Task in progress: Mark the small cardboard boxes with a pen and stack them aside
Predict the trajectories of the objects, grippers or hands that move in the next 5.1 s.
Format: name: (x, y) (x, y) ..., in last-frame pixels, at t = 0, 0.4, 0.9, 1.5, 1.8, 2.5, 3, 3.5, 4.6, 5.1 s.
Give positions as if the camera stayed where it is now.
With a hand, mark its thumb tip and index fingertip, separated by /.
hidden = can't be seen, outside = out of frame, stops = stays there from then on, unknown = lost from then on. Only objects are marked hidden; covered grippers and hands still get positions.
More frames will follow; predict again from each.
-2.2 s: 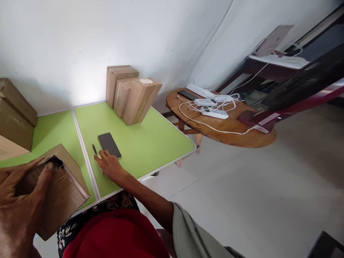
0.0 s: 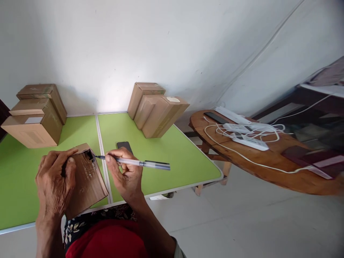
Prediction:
taped cardboard box with a torn corner: (84, 181) (82, 181) (83, 181) (82, 180) (82, 181) (68, 175) (81, 182) (82, 181) (83, 190) (56, 200)
pen with a black grip: (133, 162) (102, 164) stops
smartphone: (125, 151) (125, 151) (125, 152) (124, 157) (131, 162) (91, 191) (121, 178) (130, 156) stops
left hand: (70, 158)/(79, 152) (79, 158)/(76, 151) (80, 157)/(78, 151) (77, 157)/(76, 150) (75, 157)/(76, 152) (72, 165)/(77, 158) (73, 161)/(78, 154) (73, 162)/(78, 152) (72, 182)/(76, 170) unknown
right hand: (108, 156)/(107, 159) (103, 163)/(107, 166) (116, 160)/(123, 156) (119, 162)/(122, 161) (132, 170)/(122, 165) (107, 194)/(82, 183) (134, 171)/(109, 175) (127, 153)/(129, 158) (133, 164)/(136, 163) (77, 195)/(63, 196)

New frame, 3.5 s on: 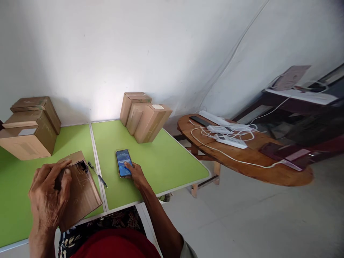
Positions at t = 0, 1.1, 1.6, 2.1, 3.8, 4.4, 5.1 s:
taped cardboard box with a torn corner: (77, 190) (72, 202) (45, 214) (9, 179) hidden (23, 155) (23, 155)
long cardboard box with a white label: (153, 123) (153, 123) (153, 123) (153, 123) (170, 133) (123, 151) (82, 152)
left hand: (67, 171)/(72, 161) (67, 191)/(70, 178) unknown
right hand: (122, 159)/(123, 164) (128, 170)/(131, 169) (72, 204)/(58, 207) (36, 192)/(42, 161) (190, 132)/(175, 135) (132, 154)/(124, 151) unknown

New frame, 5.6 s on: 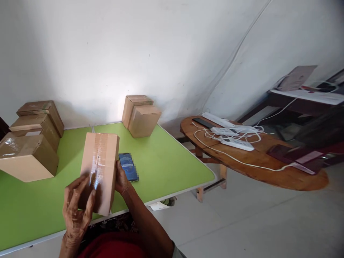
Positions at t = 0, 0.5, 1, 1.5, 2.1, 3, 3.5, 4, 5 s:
pen with a black grip: (103, 178) (103, 178) (103, 178) (103, 178) (103, 178) (103, 178) (99, 176) (113, 161) (120, 172)
long cardboard box with a white label: (99, 173) (85, 165) (87, 175) (92, 191) (94, 202) (80, 200) (83, 199) (101, 197) (107, 208)
left hand: (92, 190)/(88, 177) (92, 190)/(76, 176) (73, 188)/(71, 174) (76, 176)/(67, 158) (84, 172)/(70, 156) (63, 167)/(60, 164) (67, 175)/(66, 166) (87, 167)/(83, 160) (94, 177)/(82, 161)
right hand: (116, 160)/(100, 164) (106, 174)/(95, 161) (101, 162)/(92, 166) unknown

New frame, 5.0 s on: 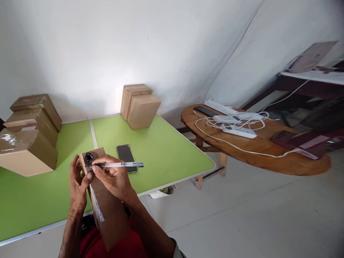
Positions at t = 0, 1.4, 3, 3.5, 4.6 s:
pen with a black grip: (116, 165) (106, 158) stops
smartphone: (127, 158) (127, 158) (91, 161) (89, 168) hidden
long cardboard box with a white label: (105, 199) (91, 178) (103, 203) (105, 208) (101, 196)
left hand: (90, 171)/(79, 155) (77, 159)/(69, 159) (90, 179)/(85, 169) (89, 185)/(81, 171) (91, 182)/(80, 168)
right hand: (92, 167)/(91, 167) (113, 161)/(117, 157) (95, 161)/(84, 164) (101, 151)/(76, 168) unknown

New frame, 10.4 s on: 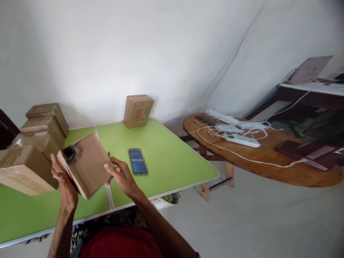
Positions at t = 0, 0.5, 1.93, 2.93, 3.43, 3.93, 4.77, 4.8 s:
pen with a black grip: (111, 159) (111, 159) hidden (117, 157) (128, 157) (123, 162) (142, 134) (133, 137)
small square cardboard box: (87, 166) (92, 168) (95, 177) (94, 180) (106, 181) (106, 182) (98, 176) (97, 176)
right hand: (103, 164)/(98, 162) (102, 168)/(103, 162) (85, 158)/(102, 144) (118, 163)/(118, 165) (106, 157)/(105, 157) (102, 164)/(102, 167) (127, 142)/(125, 147) (126, 145)/(124, 150)

